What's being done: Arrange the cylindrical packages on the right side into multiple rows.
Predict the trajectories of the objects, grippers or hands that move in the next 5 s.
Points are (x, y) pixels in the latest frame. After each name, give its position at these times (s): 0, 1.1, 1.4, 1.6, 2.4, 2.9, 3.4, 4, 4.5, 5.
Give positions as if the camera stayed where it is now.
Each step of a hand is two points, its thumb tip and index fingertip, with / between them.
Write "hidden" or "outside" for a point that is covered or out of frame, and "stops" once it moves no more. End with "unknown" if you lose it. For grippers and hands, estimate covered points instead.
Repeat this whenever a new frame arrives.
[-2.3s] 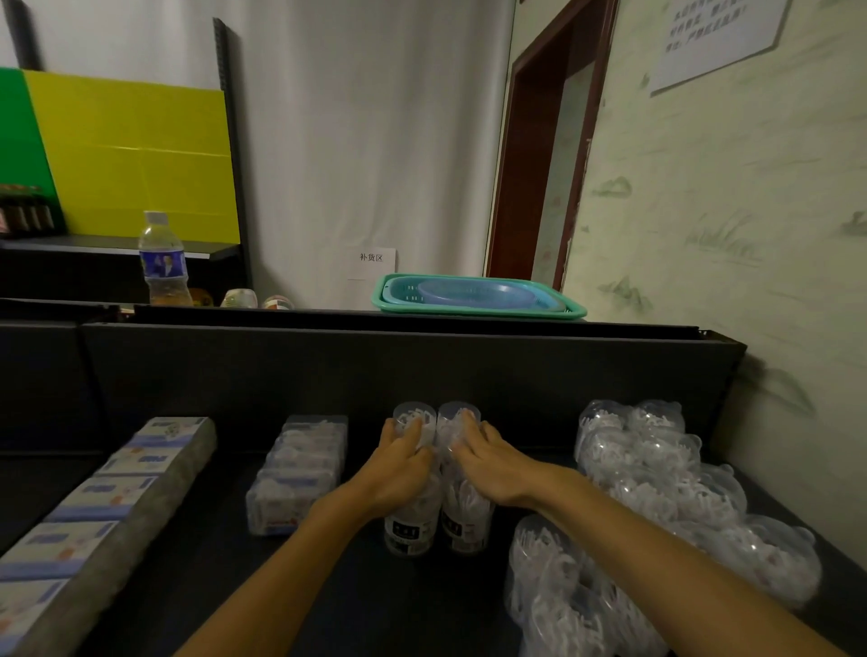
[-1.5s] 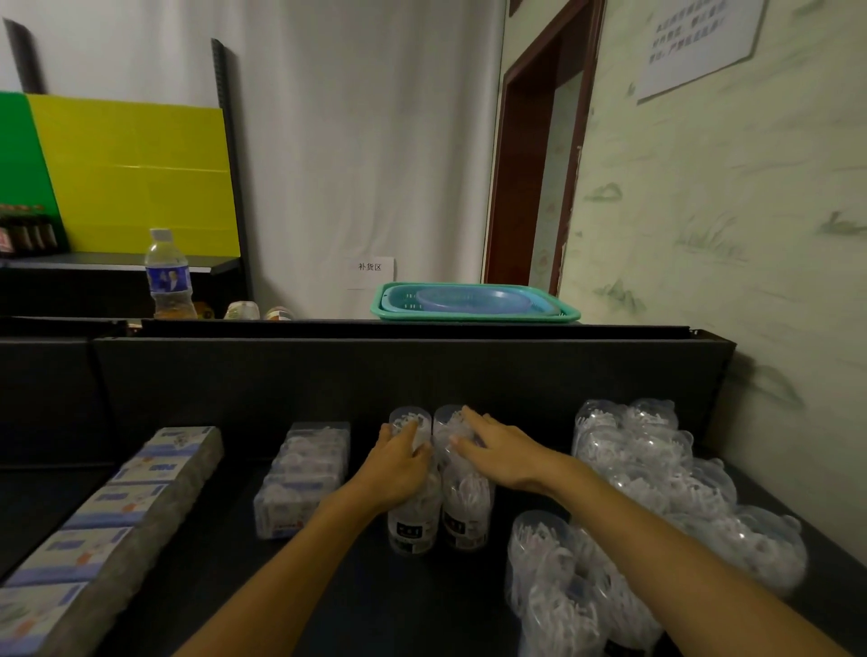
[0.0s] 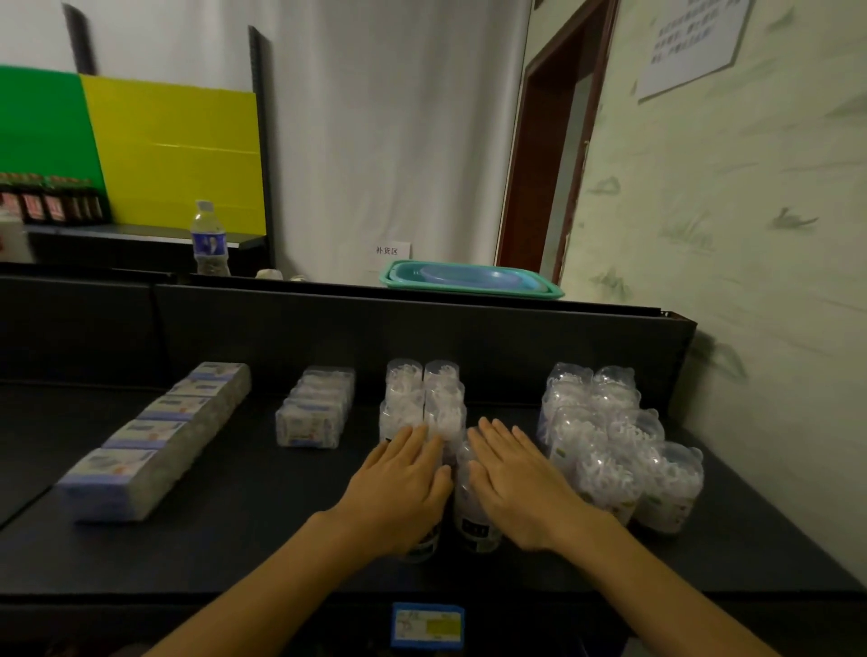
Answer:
clear floss pick jar with black label: (420, 534) (403, 516) (403, 512) stops
clear floss pick jar with black label: (477, 519) (457, 509) (461, 509) (461, 508) (460, 511) (460, 511) (460, 511) (460, 511) (460, 506) (457, 505)
left hand: (447, 470)/(440, 428) (408, 428)/(392, 393) (403, 425)/(394, 397) (399, 426)/(396, 396) (397, 405)/(381, 398) (397, 373)/(389, 381) (400, 363)/(395, 374) (378, 387)/(365, 378) (394, 426)/(385, 410) (381, 413)/(383, 419)
right hand: (470, 461)/(469, 422) (463, 441)/(470, 406) (464, 432)/(465, 413) (464, 427)/(453, 410) (456, 402)/(447, 397) (462, 377)/(453, 385) (463, 371)/(439, 393) (469, 395)/(461, 392) (467, 427)/(438, 430) (461, 422)/(442, 424)

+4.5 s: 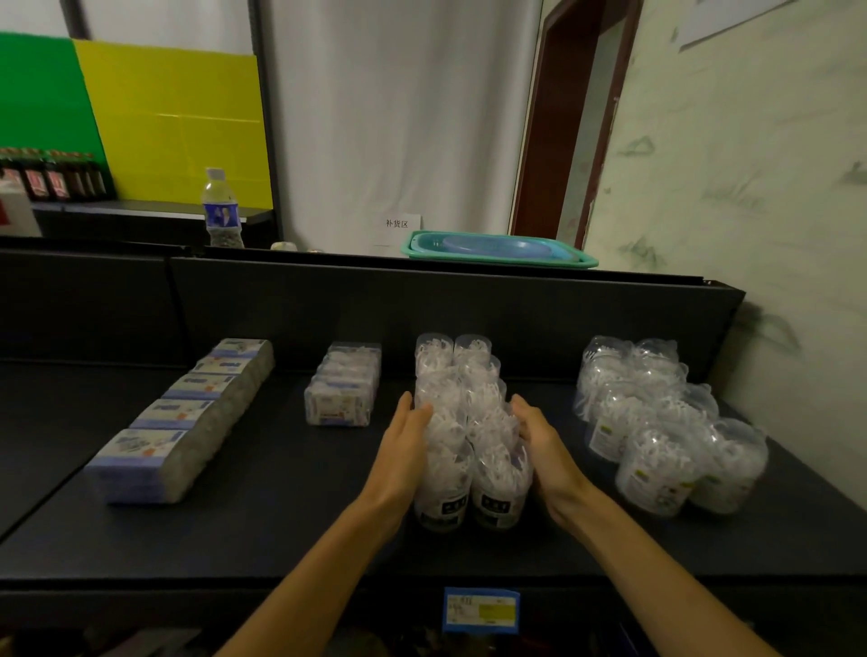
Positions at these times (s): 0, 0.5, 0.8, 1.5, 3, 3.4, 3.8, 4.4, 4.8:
clear floss pick jar with black label: (443, 489) (442, 485) (437, 468) stops
clear floss pick jar with cartoon label: (604, 381) (604, 381) (604, 381) (604, 381) (596, 391) (562, 402) (555, 397) (564, 395) (577, 395)
clear floss pick jar with cartoon label: (660, 378) (660, 378) (660, 378) (660, 378) (643, 387) (604, 383) (588, 380) (591, 379) (610, 376)
clear floss pick jar with cartoon label: (607, 352) (607, 352) (607, 352) (607, 352) (597, 349) (551, 346) (543, 344) (552, 342) (563, 342)
clear floss pick jar with cartoon label: (654, 352) (654, 352) (654, 352) (654, 352) (638, 351) (596, 349) (581, 347) (584, 347) (600, 347)
left hand: (433, 403)/(419, 386) (421, 389)/(416, 395) (420, 400)/(411, 371) (609, 403)/(582, 350) (619, 358)/(585, 333) (576, 355)/(537, 332) (563, 352)/(536, 331) (574, 352)/(536, 331) (592, 349)/(552, 325)
right hand: (509, 403)/(477, 406) (506, 397)/(480, 399) (517, 407)/(530, 366) (707, 426)/(702, 376) (632, 352)/(639, 335) (595, 346)/(594, 333) (578, 347)/(578, 333) (579, 343)/(580, 330) (598, 340)/(600, 323)

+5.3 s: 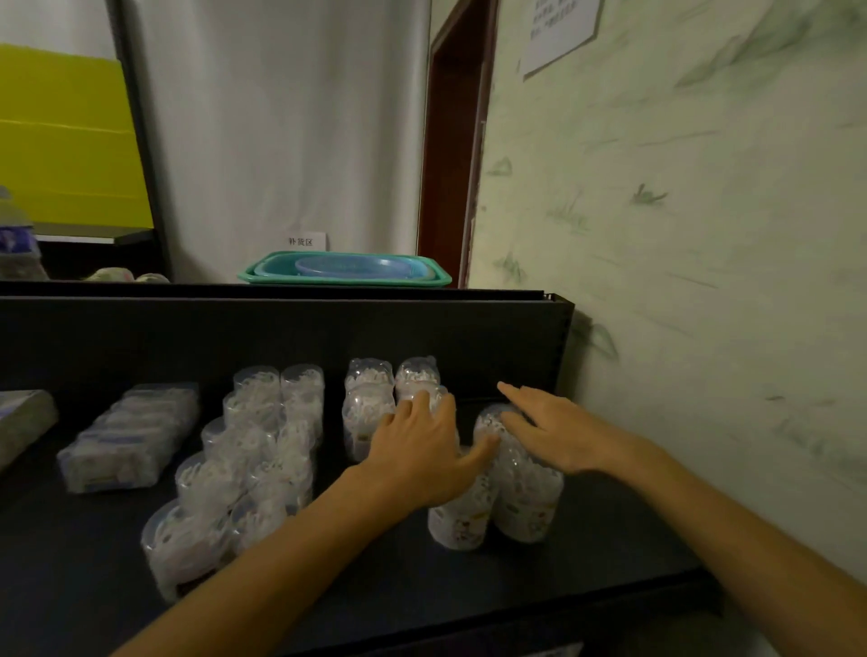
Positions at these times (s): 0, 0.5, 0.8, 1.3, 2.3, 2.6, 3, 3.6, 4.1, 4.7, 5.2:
clear floss pick jar with cartoon label: (461, 515) (422, 536) (395, 547) (389, 530) (389, 530) (389, 530) (389, 530) (389, 530) (392, 550) (397, 544) (396, 534)
clear floss pick jar with cartoon label: (527, 497) (486, 513) (457, 518) (456, 505) (456, 505) (456, 505) (456, 505) (456, 505) (464, 519) stops
clear floss pick jar with cartoon label: hidden hidden hidden (390, 466) (396, 460) (403, 467) (395, 453) (395, 453) (406, 458) hidden hidden
clear floss pick jar with cartoon label: (499, 432) (460, 437) (435, 452) (437, 447) (459, 443) (446, 451) (443, 443) (443, 443) (446, 455) (441, 451) (447, 446)
clear floss pick jar with cartoon label: (368, 420) (368, 420) (368, 420) (368, 420) (386, 411) stops
left hand: (496, 438)/(452, 393) (458, 460)/(433, 402) (428, 468)/(414, 408) (400, 407)/(375, 367) (405, 392)/(392, 370) (421, 415)/(403, 380) (376, 399)/(359, 368) (378, 406)/(360, 379) (433, 476)/(416, 410) (441, 466)/(404, 402) (429, 431)/(387, 383)
right hand: (496, 411)/(496, 377) (463, 435)/(465, 396) (436, 432)/(443, 394) (416, 396)/(429, 363) (420, 380)/(427, 351) (424, 412)/(432, 377) (424, 407)/(432, 371) (419, 420)/(429, 383) (432, 445)/(431, 396) (440, 441)/(439, 398) (449, 427)/(454, 385)

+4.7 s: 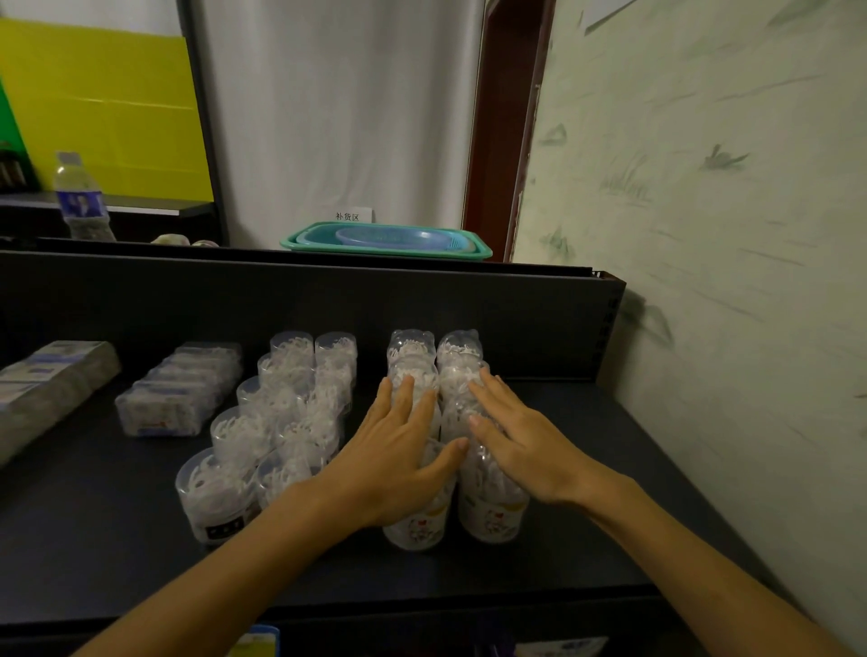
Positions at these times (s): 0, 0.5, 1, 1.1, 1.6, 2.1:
clear floss pick jar with cartoon label: (417, 515) (417, 505) (419, 491) stops
left hand: (465, 441)/(432, 374) (456, 404)/(416, 353) (445, 373)/(407, 345) (446, 375)/(409, 348) (440, 341)/(411, 337) (440, 342)/(408, 333)
right hand: (467, 416)/(470, 372) (477, 403)/(486, 361) (478, 367)/(487, 348) (475, 372)/(484, 352) (472, 339)/(486, 328) (467, 342)/(477, 327)

